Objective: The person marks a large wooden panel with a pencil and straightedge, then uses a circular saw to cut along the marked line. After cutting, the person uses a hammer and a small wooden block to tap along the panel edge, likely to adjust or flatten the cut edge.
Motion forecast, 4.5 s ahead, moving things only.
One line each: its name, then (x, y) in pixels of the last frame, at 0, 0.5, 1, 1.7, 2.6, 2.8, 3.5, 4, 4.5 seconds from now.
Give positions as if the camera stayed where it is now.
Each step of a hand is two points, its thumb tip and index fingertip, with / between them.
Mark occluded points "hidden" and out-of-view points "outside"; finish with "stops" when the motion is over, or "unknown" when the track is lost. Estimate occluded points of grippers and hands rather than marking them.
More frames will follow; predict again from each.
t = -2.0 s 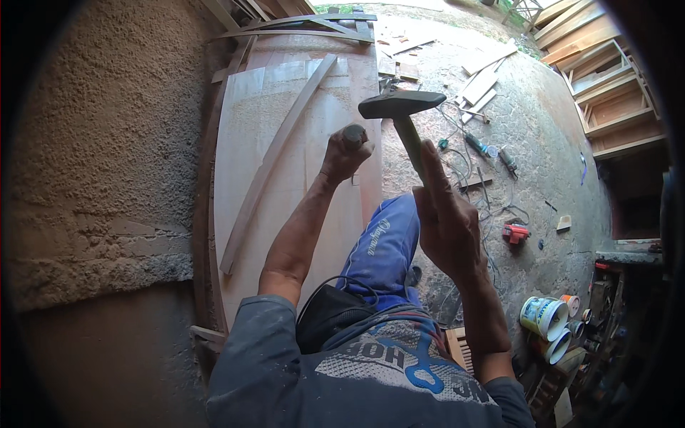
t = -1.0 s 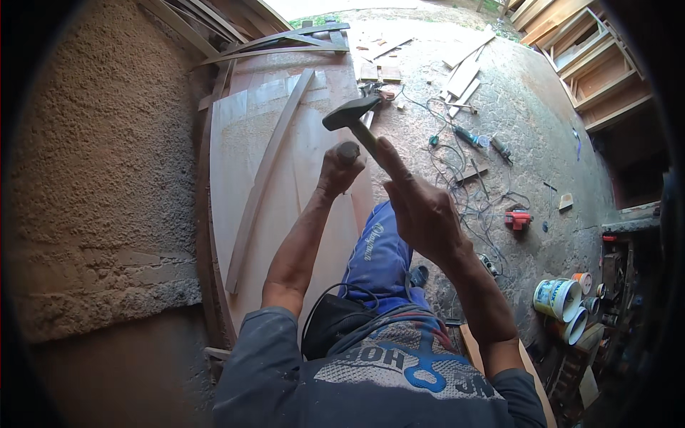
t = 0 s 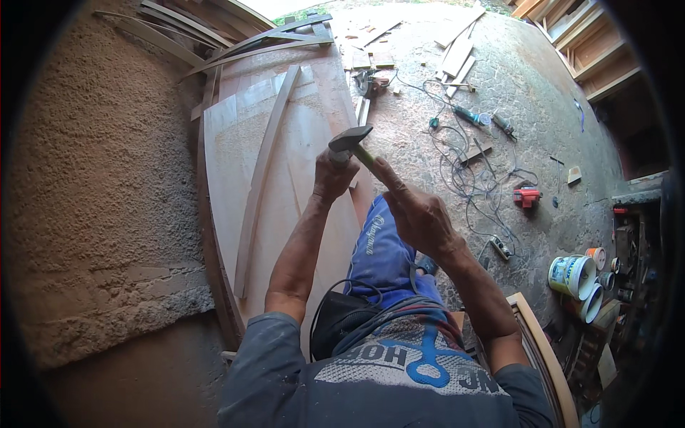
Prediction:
hammer with green handle: (363, 156) (410, 150) (457, 194) (443, 193) (326, 268) (319, 316) (322, 335) (320, 337) (328, 340)
chisel with wooden handle: (338, 157) (346, 139) (301, 216) (310, 276) (382, 410) (430, 397) (444, 390) (426, 377) (415, 376)
left hand: (355, 161)/(349, 160) (361, 142)/(356, 138) (325, 195)/(321, 191) (324, 261)/(316, 245) (367, 396)/(370, 416) (406, 393)/(411, 401) (423, 394)/(431, 397) (404, 383)/(412, 386) (398, 379)/(403, 383)
right hand: (389, 201)/(381, 160) (416, 193)/(422, 154) (455, 224)/(463, 196) (457, 222)/(451, 202) (342, 258)/(335, 253) (331, 304)/(324, 300) (329, 327)/(322, 324) (326, 327)/(320, 323) (334, 332)/(327, 328)

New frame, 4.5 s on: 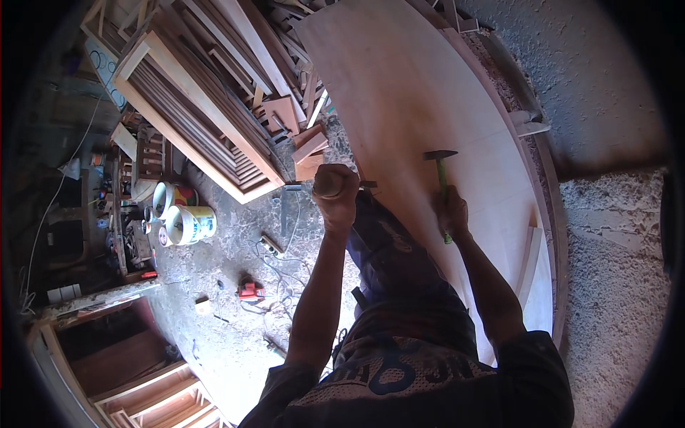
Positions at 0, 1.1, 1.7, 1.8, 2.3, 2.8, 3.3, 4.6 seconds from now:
hammer with green handle: (442, 180) (440, 178) (439, 178) (436, 176) (418, 148) (379, 152) (395, 116) (442, 169)
chisel with wooden handle: (335, 185) (339, 168) (350, 174) (357, 178) (357, 163) (360, 161) (360, 156) (349, 158)
left hand: (354, 175)/(347, 173) (358, 161)/(350, 161) (373, 166)/(366, 164) (378, 171)/(370, 169) (375, 155)/(367, 155) (381, 153)/(372, 150) (380, 152)/(372, 149) (369, 151)/(363, 155)
right hand: (437, 193)/(444, 194) (435, 192)/(441, 194) (436, 190)/(440, 189) (433, 190)/(438, 187) (422, 178)/(427, 161) (424, 182)/(401, 141) (423, 174)/(405, 122) (449, 204)/(456, 159)

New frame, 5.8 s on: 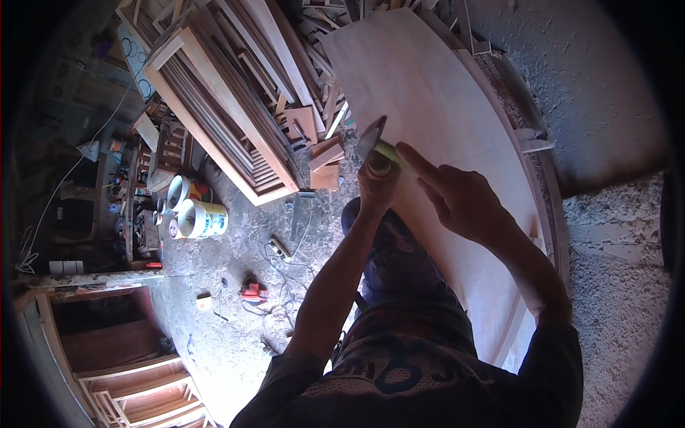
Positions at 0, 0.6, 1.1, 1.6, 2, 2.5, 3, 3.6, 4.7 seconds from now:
hammer with green handle: (385, 150) (452, 151) (455, 150) (448, 151) (394, 145) (379, 144) (380, 126) (380, 148) (374, 165)
chisel with wooden handle: (378, 166) (363, 182) (364, 172) (369, 176) (370, 165) (375, 163) (371, 163) (376, 165) (368, 177)
left hand: (398, 161)/(389, 155) (388, 180)/(380, 180) (386, 168)/(379, 168) (392, 175)/(385, 172) (391, 162)/(384, 160) (395, 161)/(387, 159) (393, 162)/(386, 158) (392, 166)/(386, 161) (389, 173)/(382, 158)
right hand: (431, 191)/(411, 152) (454, 186)/(462, 142) (455, 184)/(464, 145) (449, 184)/(459, 146) (426, 182)/(415, 139) (429, 168)/(413, 129) (423, 171)/(402, 129) (428, 184)/(406, 146) (418, 191)/(396, 158)

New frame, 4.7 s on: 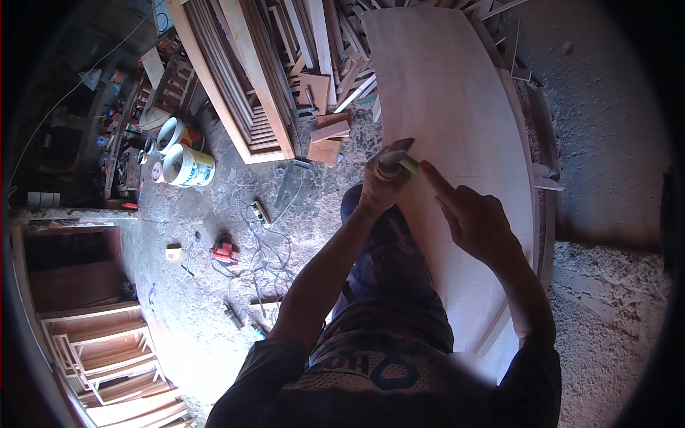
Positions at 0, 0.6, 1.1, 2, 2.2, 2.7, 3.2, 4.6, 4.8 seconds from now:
hammer with green handle: (409, 164) (461, 172) (456, 185) (444, 189) (444, 194) (464, 198) (471, 173) (475, 208) (474, 211)
chisel with wooden handle: (387, 169) (306, 154) (279, 162) (350, 86) (363, 81) (400, 63) (398, 25) (398, 35) (404, 34)
large pale wooden panel: (462, 171) (462, 171) (462, 171) (455, 134) (452, 146) (469, 139) (470, 138) (463, 168) (467, 166)
left hand: (410, 171)/(406, 154) (330, 147)/(323, 147) (298, 152)/(290, 153) (373, 85)/(365, 86) (382, 78)/(377, 78) (415, 65)/(411, 61) (411, 26)/(404, 24) (407, 41)/(404, 34) (413, 39)/(410, 27)
right hand: (445, 203)/(435, 163) (461, 200)/(470, 169) (448, 194)/(449, 194) (436, 201)/(440, 209) (436, 203)/(441, 211) (452, 203)/(455, 211) (460, 176)/(464, 185) (464, 209)/(465, 219) (464, 214)/(466, 224)

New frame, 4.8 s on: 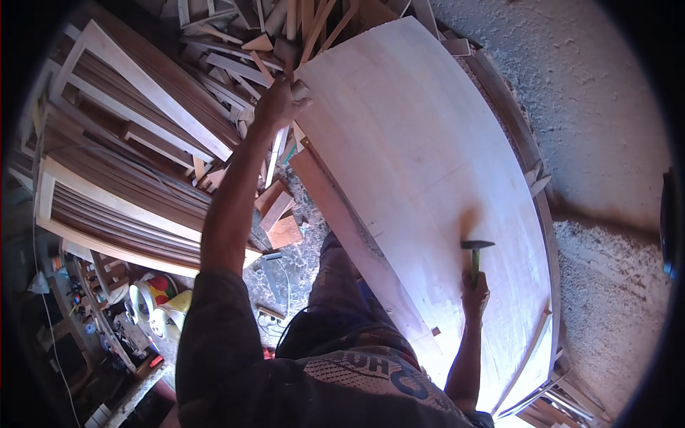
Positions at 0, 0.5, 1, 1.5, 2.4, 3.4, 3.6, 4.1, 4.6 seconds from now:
hammer with green handle: (475, 263) (471, 249) (471, 250) (470, 251) (471, 251) (469, 250) (469, 252) (453, 276) (502, 304)
chisel with wooden handle: (293, 96) (335, 246) (344, 263) (338, 259) (336, 254) (335, 248) (345, 240) (360, 203) (367, 211)
large pale wooden panel: (444, 203) (476, 248) stops
left hand: (311, 98)/(294, 78) (366, 224)/(350, 227) (373, 243)/(359, 247) (366, 238)/(353, 243) (365, 241)/(350, 241) (363, 227)/(348, 230) (373, 222)/(359, 225) (394, 198)/(384, 192) (396, 205)/(388, 193)
right hand: (467, 273)/(473, 280) (464, 264)/(469, 269) (464, 263)/(469, 267) (464, 264)/(469, 267) (464, 264)/(468, 267) (464, 264)/(468, 267) (463, 266)/(468, 267) (465, 303)/(481, 285) (482, 328)/(517, 335)

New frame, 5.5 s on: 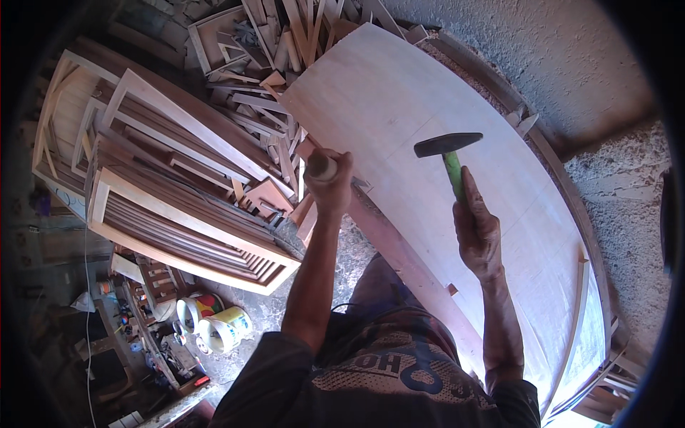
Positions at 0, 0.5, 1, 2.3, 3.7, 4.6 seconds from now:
hammer with green handle: (454, 170) (452, 174) (455, 177) (354, 157) (479, 205) (533, 215)
chisel with wooden handle: (323, 168) (323, 175) (318, 178) (353, 161) (477, 190) (477, 190)
left hand: (346, 153)/(338, 158) (347, 158)/(338, 163) (344, 160)/(334, 165) (373, 155)/(357, 144) (414, 218)/(407, 187) (314, 251)/(310, 242)
right hand: (461, 206)/(466, 170) (457, 208)/(463, 173) (462, 209)/(466, 177) (408, 190)/(384, 151) (467, 223)/(471, 208) (528, 232)/(541, 219)

